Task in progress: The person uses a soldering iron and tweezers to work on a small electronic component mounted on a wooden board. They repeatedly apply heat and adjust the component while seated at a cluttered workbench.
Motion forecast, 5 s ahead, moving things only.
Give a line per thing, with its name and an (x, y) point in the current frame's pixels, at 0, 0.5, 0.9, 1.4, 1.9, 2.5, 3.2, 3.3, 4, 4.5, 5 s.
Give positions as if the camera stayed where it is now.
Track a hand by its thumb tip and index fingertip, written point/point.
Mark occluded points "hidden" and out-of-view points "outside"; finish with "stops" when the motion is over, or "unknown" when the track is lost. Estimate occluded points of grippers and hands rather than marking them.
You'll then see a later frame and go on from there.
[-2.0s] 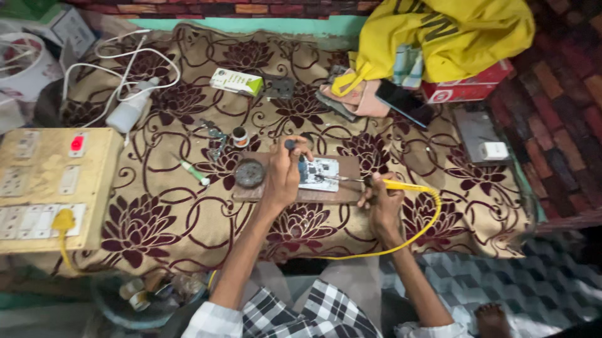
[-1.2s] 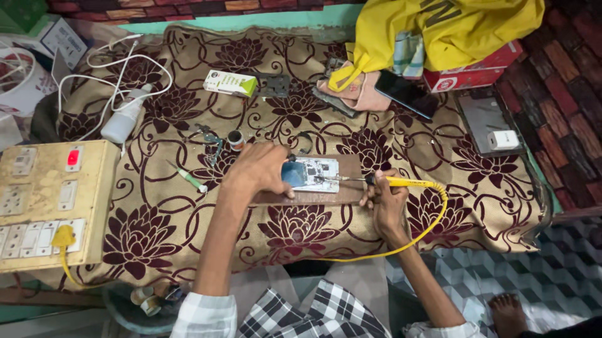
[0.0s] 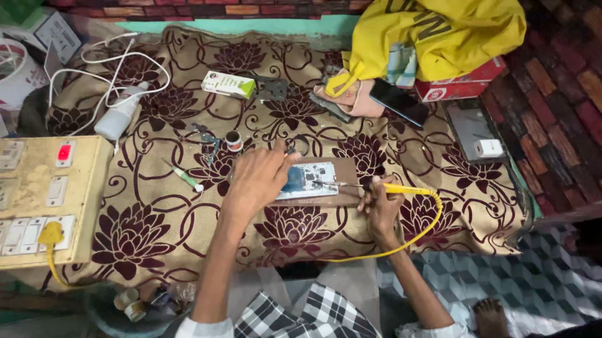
yellow soldering iron: (388, 188) (385, 187) (384, 187) (387, 188) (382, 188) (384, 179) (381, 177) (381, 178) (379, 179) (376, 179) (376, 172)
black-handled screwdriver: (290, 153) (273, 179) (278, 162) (291, 160) (284, 169) (286, 173) stops
left hand: (292, 160)/(278, 157) (265, 178)/(282, 177) (271, 156)/(283, 157) (289, 153)/(295, 156) (286, 167)/(292, 169) (290, 169)/(295, 169) (288, 170)/(293, 167) (287, 171)/(293, 166) (287, 169)/(293, 172) (285, 164)/(292, 168) (283, 170)/(291, 170)
right hand: (376, 179)/(378, 192) (374, 179)/(377, 192) (376, 180)/(377, 191) (377, 179)/(377, 191) (375, 180)/(374, 189) (380, 173)/(376, 173) (381, 166)/(377, 180) (379, 167)/(376, 182) (371, 167)/(368, 181) (371, 168)/(367, 182) (367, 162)/(361, 175)

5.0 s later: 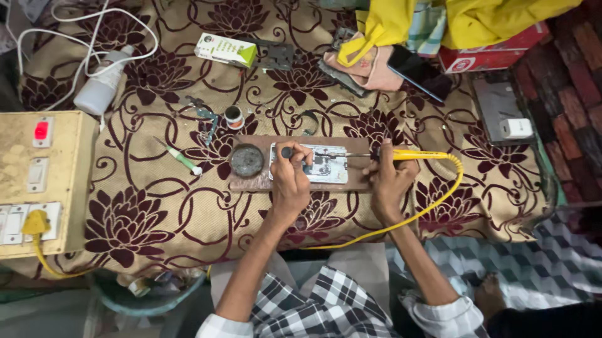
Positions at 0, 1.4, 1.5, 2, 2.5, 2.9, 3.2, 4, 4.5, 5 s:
yellow soldering iron: (395, 155) (395, 144) (395, 145) (391, 162) (410, 169) (402, 167) (397, 169) (394, 174) stops
black-handled screwdriver: (293, 158) (294, 156) (293, 155) (288, 153) (284, 161) (289, 157) (289, 159) (291, 161) (292, 160) (200, 186)
left hand: (292, 154)/(300, 153) (293, 150)/(299, 152) (294, 148)/(299, 153) (285, 147)/(295, 154) (288, 154)/(292, 157) (292, 152)/(297, 156) (291, 154)/(298, 155) (294, 151)/(303, 157) (298, 152)/(305, 156) (204, 182)/(217, 181)
right hand: (385, 143)/(377, 158) (384, 132)/(382, 148) (384, 134)/(383, 148) (384, 147)/(378, 160) (401, 153)/(396, 165) (395, 158)/(388, 167) (387, 160)/(381, 166) (382, 165)/(379, 171) stops

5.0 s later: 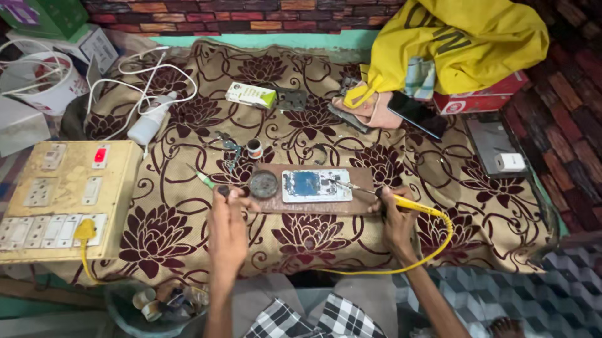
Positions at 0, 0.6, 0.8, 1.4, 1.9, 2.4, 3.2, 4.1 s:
yellow soldering iron: (396, 199) (413, 218) (400, 232) (379, 247) (406, 238) (402, 245) (390, 244) (402, 209)
black-handled screwdriver: (229, 195) (249, 203) (258, 208) (315, 229) (323, 238) (322, 239) (310, 239) (264, 206)
round metal tin: (262, 184) (260, 184) (271, 182) (320, 194) (327, 193) (323, 192) (307, 195) (269, 184)
left hand: (233, 192)/(242, 193) (273, 198)/(247, 182) (282, 199)/(257, 175) (322, 209)/(307, 180) (331, 210)/(307, 186) (328, 210)/(306, 189) (315, 212)/(292, 195) (281, 192)/(259, 183)
right hand: (388, 192)/(386, 198) (414, 210)/(400, 215) (388, 230)/(392, 224) (361, 236)/(374, 233) (396, 229)/(393, 229) (389, 231)/(393, 227) (376, 227)/(380, 237) (396, 206)/(400, 200)

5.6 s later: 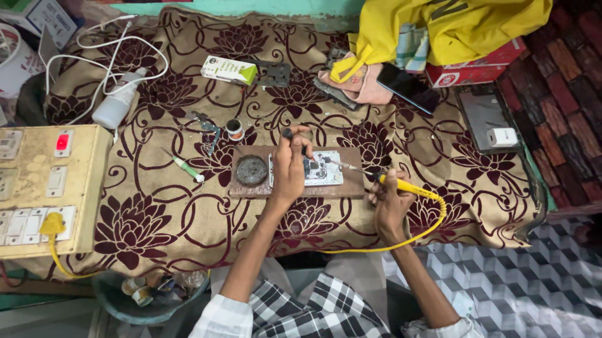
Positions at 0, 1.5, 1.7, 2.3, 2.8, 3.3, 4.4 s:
black-handled screwdriver: (295, 146) (296, 142) (298, 143) (302, 144) (303, 134) (300, 140) (304, 141)
left hand: (298, 136)/(308, 132) (295, 137)/(307, 139) (297, 138)/(309, 140) (304, 139)/(315, 144) (303, 128)/(313, 134) (301, 136)/(310, 142) (303, 136)/(313, 140)

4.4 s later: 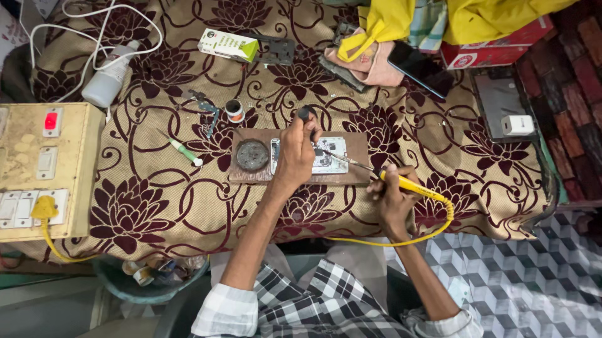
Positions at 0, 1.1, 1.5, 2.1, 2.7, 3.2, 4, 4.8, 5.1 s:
yellow soldering iron: (397, 180) (396, 183) (394, 188) (401, 184) (390, 157) (390, 162) (386, 164) (401, 177) (400, 178)
black-handled screwdriver: (308, 125) (304, 124) (301, 122) (299, 122) (320, 118) (328, 114) (326, 108) (302, 136) (300, 140)
left hand: (307, 120)/(318, 125) (303, 119)/(312, 128) (301, 117)/(311, 125) (298, 118)/(309, 127) (316, 121)/(325, 122) (323, 119)/(331, 111) (324, 118)/(329, 111) (303, 132)/(312, 138) (302, 138)/(314, 142)
right hand: (392, 167)/(387, 178) (392, 171)/(389, 181) (388, 176)/(390, 185) (395, 169)/(394, 181) (375, 146)/(389, 162) (372, 153)/(388, 164) (372, 147)/(380, 161) (400, 163)/(392, 175) (403, 164)/(395, 178)

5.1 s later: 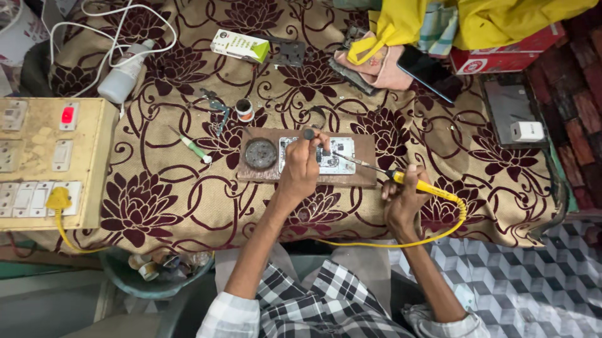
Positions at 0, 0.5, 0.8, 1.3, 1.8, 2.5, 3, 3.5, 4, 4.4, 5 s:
yellow soldering iron: (410, 181) (402, 182) (401, 186) (404, 187) (402, 182) (413, 168) (410, 167) (411, 168) (408, 168) stops
black-handled screwdriver: (312, 141) (315, 137) (313, 137) (313, 138) (312, 139) (309, 138) (309, 139) (310, 138) (316, 131) (308, 126) (307, 127)
left hand: (315, 139)/(325, 143) (315, 136)/(326, 144) (314, 136)/(326, 141) (315, 136)/(326, 142) (314, 137)/(325, 143) (312, 133)/(322, 139) (310, 133)/(324, 139) (311, 132)/(323, 136) (318, 131)/(327, 135) (310, 123)/(318, 132) (309, 124)/(317, 132)
right hand: (414, 168)/(405, 182) (402, 168)/(397, 178) (401, 170)/(395, 183) (403, 171)/(395, 185) (400, 168)/(393, 180) (414, 154)/(402, 165) (411, 155)/(398, 166) (412, 154)/(402, 168) (406, 155)/(397, 169) (412, 161)/(405, 170) (407, 159)/(400, 172)

